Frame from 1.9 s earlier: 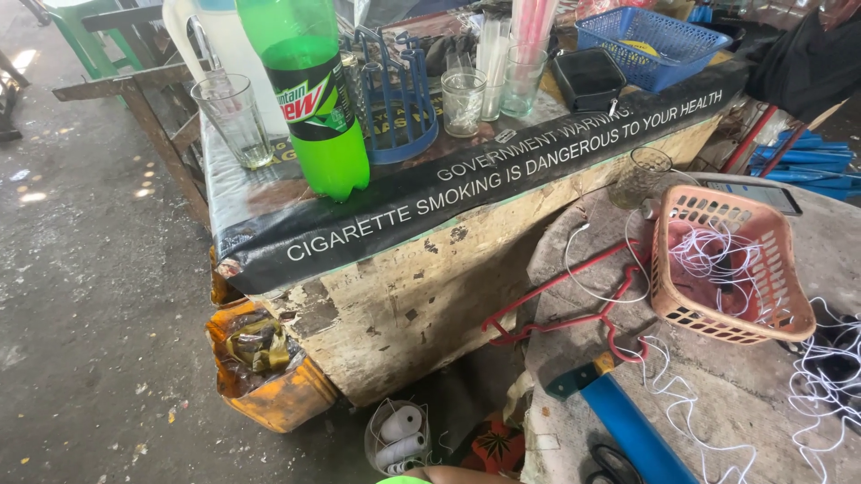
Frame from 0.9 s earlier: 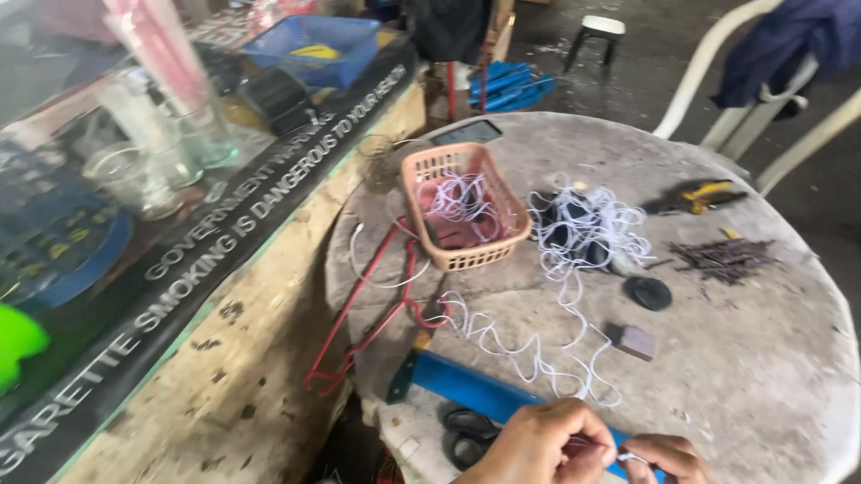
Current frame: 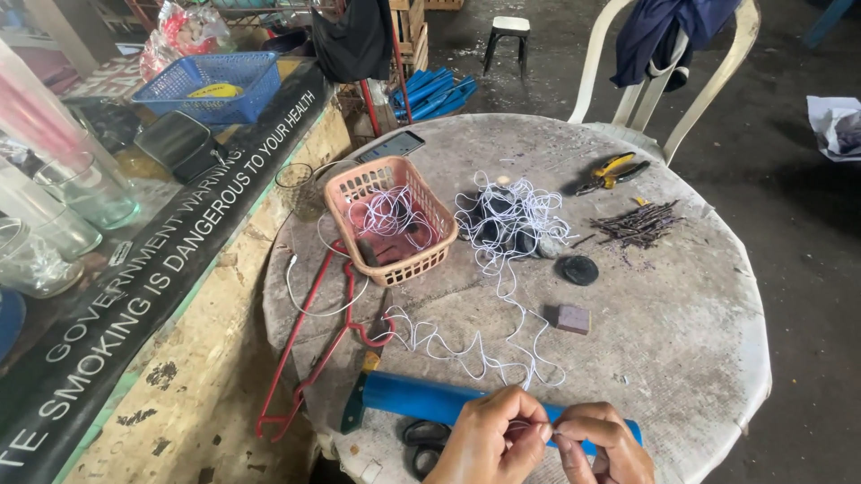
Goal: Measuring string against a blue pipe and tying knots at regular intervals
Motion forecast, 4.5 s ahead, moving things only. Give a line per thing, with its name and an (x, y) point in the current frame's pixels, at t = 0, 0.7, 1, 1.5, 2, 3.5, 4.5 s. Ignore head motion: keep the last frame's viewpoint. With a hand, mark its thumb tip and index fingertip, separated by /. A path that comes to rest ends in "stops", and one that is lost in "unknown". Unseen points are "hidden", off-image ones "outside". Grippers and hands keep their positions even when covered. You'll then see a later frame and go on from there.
length of white string: (549, 430) (557, 429) (561, 432) (560, 436) (551, 433) (585, 421) (510, 417)
left hand: (545, 427)/(540, 427) (559, 426)/(548, 432) (561, 430)/(550, 435) (573, 445)/(558, 416) (569, 436)/(552, 430) (491, 416)/(485, 421) (370, 388)/(369, 396)
right hand: (562, 437)/(560, 429) (564, 440)/(563, 429) (567, 440)/(565, 431) (572, 440)/(566, 429) (563, 429)/(570, 434) (707, 423)/(696, 408) (661, 451)/(649, 441)

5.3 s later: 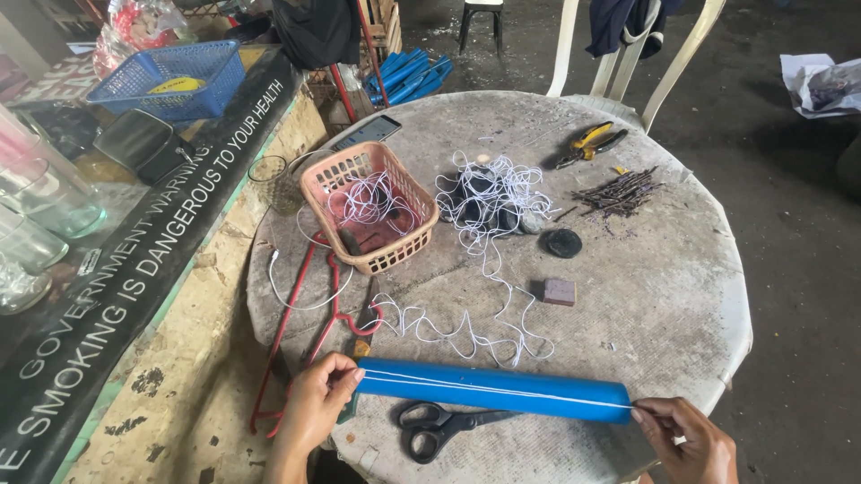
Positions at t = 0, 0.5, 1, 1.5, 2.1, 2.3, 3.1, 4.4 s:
length of white string: (495, 390) (494, 396) (473, 394) (479, 397) (486, 399) (493, 371) hidden hidden
length of white string: (433, 332) (433, 332) (433, 332) (433, 332) (433, 332) (433, 332) (481, 314) (485, 308)
left hand: (361, 371)/(353, 382) (354, 374)/(351, 384) (338, 375)/(340, 382) (341, 374)/(344, 380) (341, 382)/(345, 391) (348, 366)/(344, 374) (473, 313)/(461, 317) (485, 304)/(491, 281)
right hand: (638, 418)/(636, 405) (643, 430)/(638, 416) (636, 415)/(623, 410) (638, 420)/(629, 416) (647, 419)/(640, 415) (666, 384)/(656, 378) (489, 358)/(489, 340) (512, 344)/(476, 320)

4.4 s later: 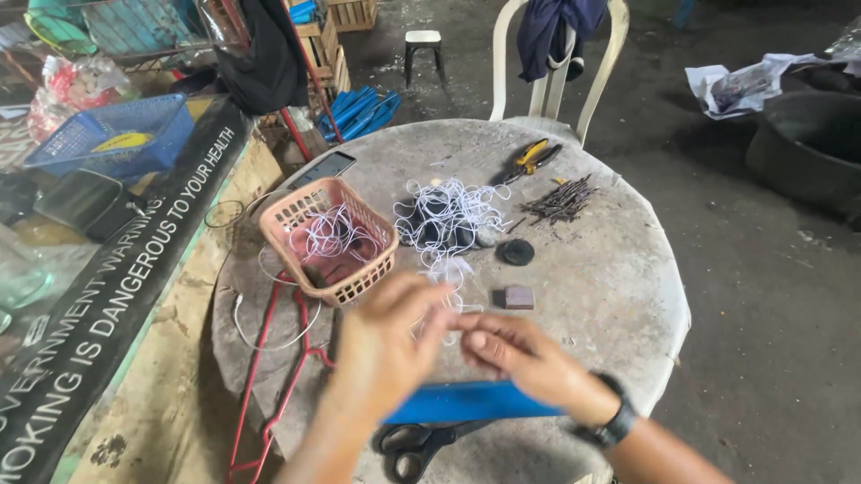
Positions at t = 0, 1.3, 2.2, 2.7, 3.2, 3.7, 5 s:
length of white string: (444, 309) (425, 355) (496, 346) (476, 349) (469, 345) (501, 335) (551, 370)
left hand: (444, 306)/(447, 286) (413, 345)/(401, 316) (477, 355)/(476, 373) (451, 350)/(453, 367) (450, 338)/(445, 345) (494, 359)/(481, 372) (496, 397)/(482, 412)
right hand: (474, 341)/(441, 326) (503, 359)/(488, 353) (488, 348)/(471, 347) (566, 309)/(558, 309) (489, 372)/(478, 350) (511, 368)/(509, 327) (562, 366)/(541, 374)

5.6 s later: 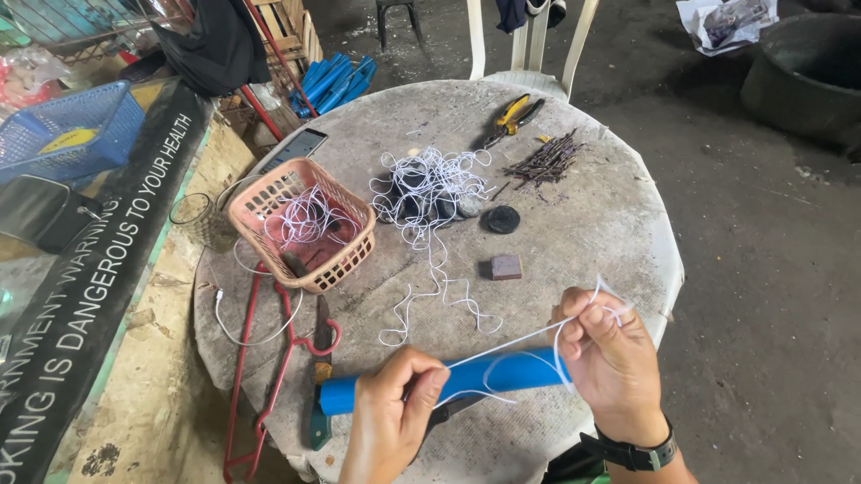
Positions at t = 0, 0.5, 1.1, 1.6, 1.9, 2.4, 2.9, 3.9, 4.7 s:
length of white string: (525, 342) (485, 354) (463, 355) (468, 380) (472, 391) (470, 401) (472, 396) (464, 387) (477, 428)
left hand: (442, 373)/(440, 381) (339, 412)/(346, 425) (274, 415)/(284, 408) (303, 427)/(304, 396) (323, 426)/(331, 425) (311, 435)/(316, 439) (306, 434)/(311, 441) (300, 405)/(305, 407) unknown
right hand: (589, 309)/(571, 311) (622, 291)/(607, 292) (648, 301)/(624, 301) (637, 341)/(617, 339) (635, 345)/(615, 341) (630, 351)/(615, 349) (637, 348)/(620, 349) (649, 344)/(641, 351) (581, 398)/(568, 393)

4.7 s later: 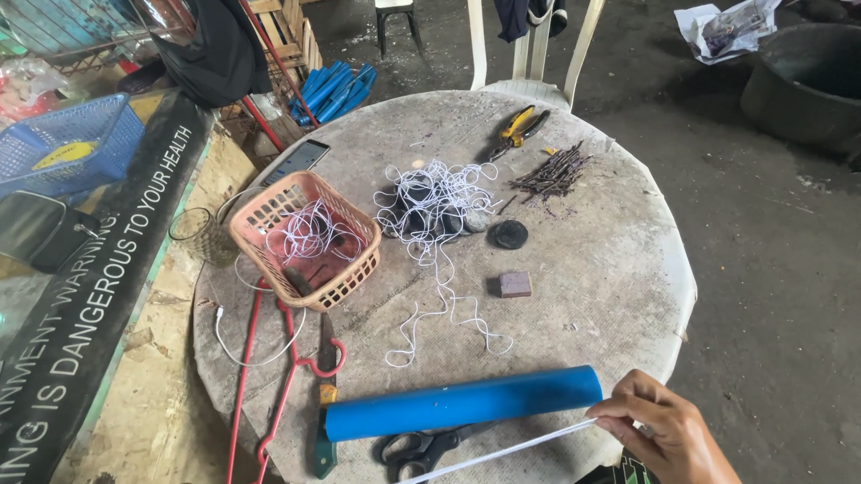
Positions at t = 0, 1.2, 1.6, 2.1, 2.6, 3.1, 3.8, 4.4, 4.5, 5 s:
length of white string: (491, 453) (486, 402) (517, 421) (508, 408) (524, 391) (519, 407) (545, 394) (464, 426) (457, 426) (463, 412)
right hand: (599, 422)/(586, 416) (576, 420)/(571, 418) (528, 417)/(531, 416) (547, 393)/(510, 358) (527, 410)/(514, 402) (538, 407)/(528, 401) (746, 347)/(737, 347) (584, 431)/(582, 422) (590, 429)/(588, 423) (612, 400)/(606, 395)

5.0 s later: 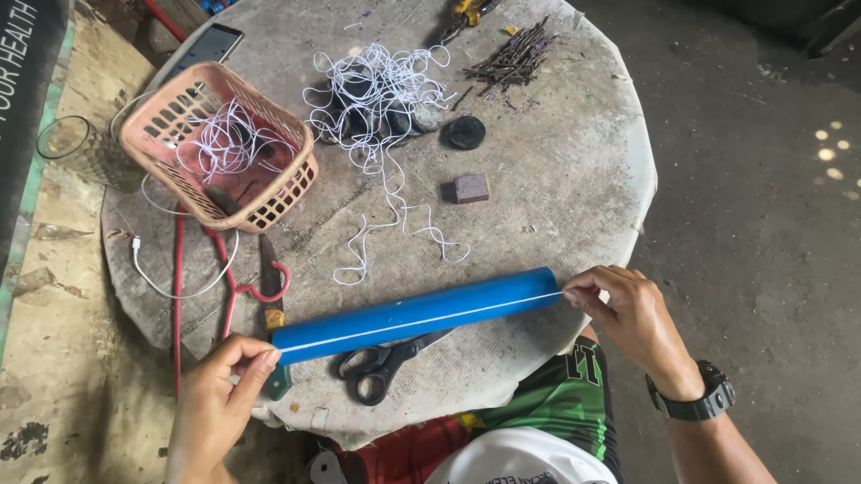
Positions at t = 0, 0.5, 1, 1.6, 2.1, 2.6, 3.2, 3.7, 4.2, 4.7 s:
length of white string: (420, 321) (494, 312) (472, 370) (424, 340) (422, 329) (416, 329) (423, 324) (401, 331) (459, 319) (469, 313)
left hand: (272, 357)/(274, 364) (271, 349)/(266, 365) (477, 407)/(468, 327) (281, 384)/(282, 387) (272, 356)/(273, 363) (275, 359)/(276, 366) (277, 355)/(277, 360) (230, 362)/(226, 361) (499, 387)/(503, 377) (499, 350)/(480, 339)
right hand: (571, 295)/(565, 291) (577, 298)/(571, 284) (491, 366)/(495, 359) (567, 312)/(565, 303) (563, 313)/(561, 305) (565, 299)/(570, 298) (573, 295)/(571, 295) (567, 307)/(562, 306) (490, 300)/(484, 317) (499, 297)/(490, 310)

